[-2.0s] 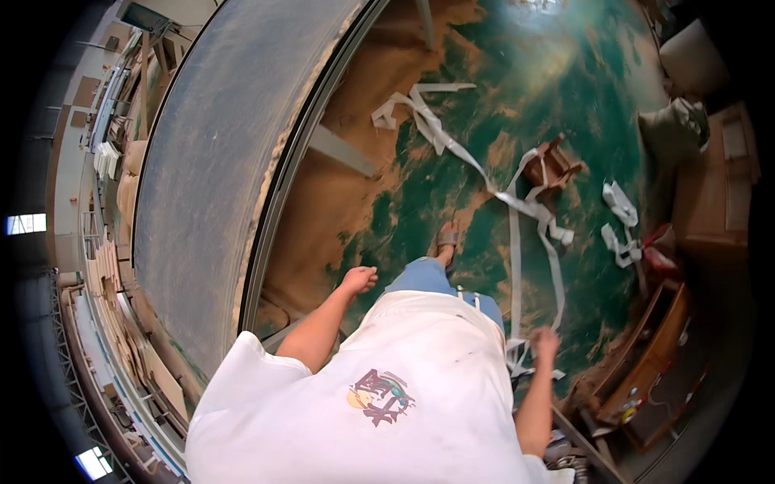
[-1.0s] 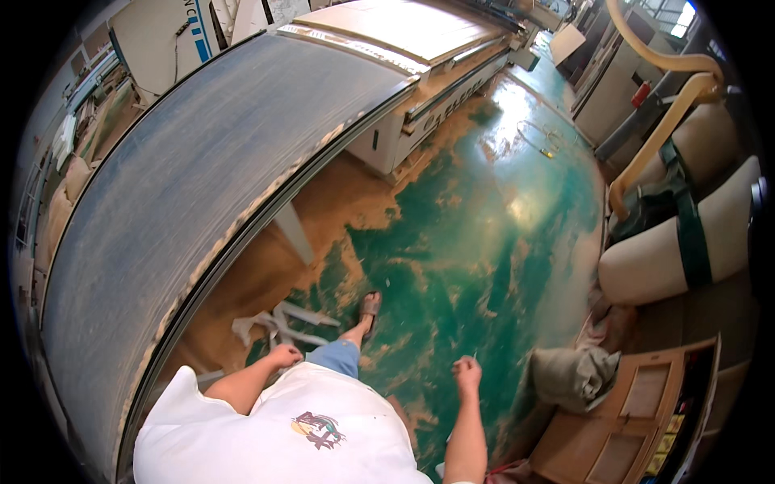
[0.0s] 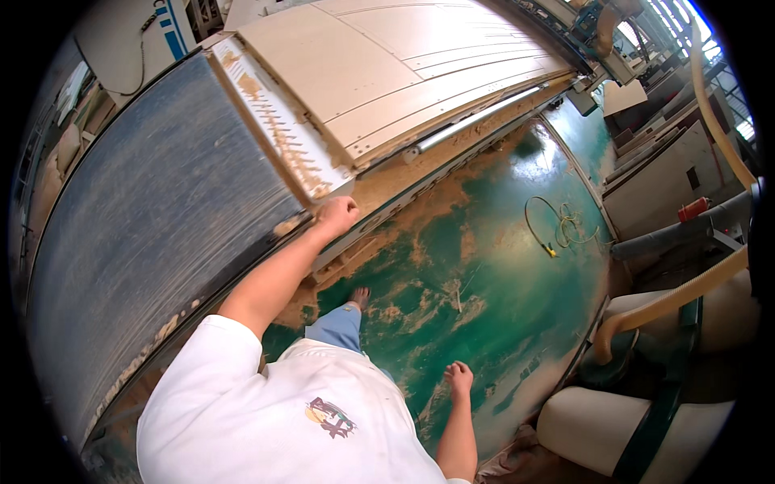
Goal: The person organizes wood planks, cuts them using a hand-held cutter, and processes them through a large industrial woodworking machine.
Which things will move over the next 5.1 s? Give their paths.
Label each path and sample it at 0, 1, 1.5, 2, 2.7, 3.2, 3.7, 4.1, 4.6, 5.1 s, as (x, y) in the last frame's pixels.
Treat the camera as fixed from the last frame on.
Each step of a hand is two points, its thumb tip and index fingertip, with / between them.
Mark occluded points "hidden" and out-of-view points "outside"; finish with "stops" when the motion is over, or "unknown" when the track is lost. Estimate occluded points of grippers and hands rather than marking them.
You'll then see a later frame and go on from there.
thin wood offcut strip: hidden hidden (484, 117) (484, 117) (484, 117) (487, 118) (478, 125) (473, 129) (502, 128) hidden
left hand: (356, 211)/(353, 209) (376, 157)/(365, 135) (422, 131)/(407, 112) (448, 122)/(434, 108) (452, 118)/(441, 104) stops
right hand: (452, 363)/(450, 361) (503, 103)/(500, 105) (497, 94)/(500, 96) (499, 97)/(502, 97) (501, 93)/(506, 93) (500, 101)/(503, 100) (495, 106)/(494, 111) (485, 111)/(490, 114) (540, 116)/(538, 117) (517, 107)/(516, 110)

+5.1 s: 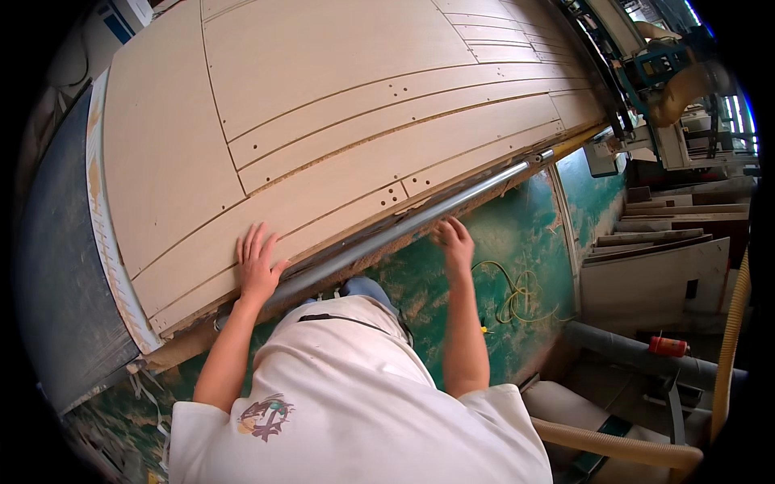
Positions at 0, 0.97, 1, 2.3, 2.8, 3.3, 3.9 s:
left hand: (285, 261)/(275, 234) (283, 264)/(275, 237) (283, 265)/(275, 237) (284, 263)/(276, 233) (281, 267)/(272, 234) (273, 273)/(263, 237) (441, 195)/(425, 165)
right hand: (453, 225)/(456, 218) (455, 168)/(467, 164) (455, 168)/(465, 164) (458, 171)/(474, 164) (458, 175)/(475, 165) (458, 178)/(466, 168) (474, 196)/(469, 174)

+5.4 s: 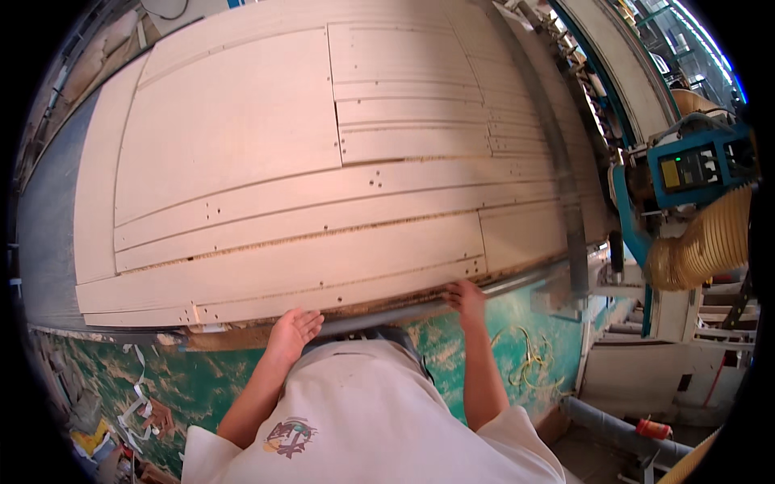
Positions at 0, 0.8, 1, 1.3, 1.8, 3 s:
left hand: (299, 308)/(311, 310) (421, 304)/(416, 279) (462, 298)/(468, 268) (489, 281)/(496, 256) (485, 282)/(488, 264) (495, 267)/(499, 242)
right hand: (463, 283)/(455, 284) (492, 269)/(485, 276) (498, 270)/(492, 278) (512, 259)/(510, 268) (543, 68)/(544, 70) (538, 64)/(535, 65)

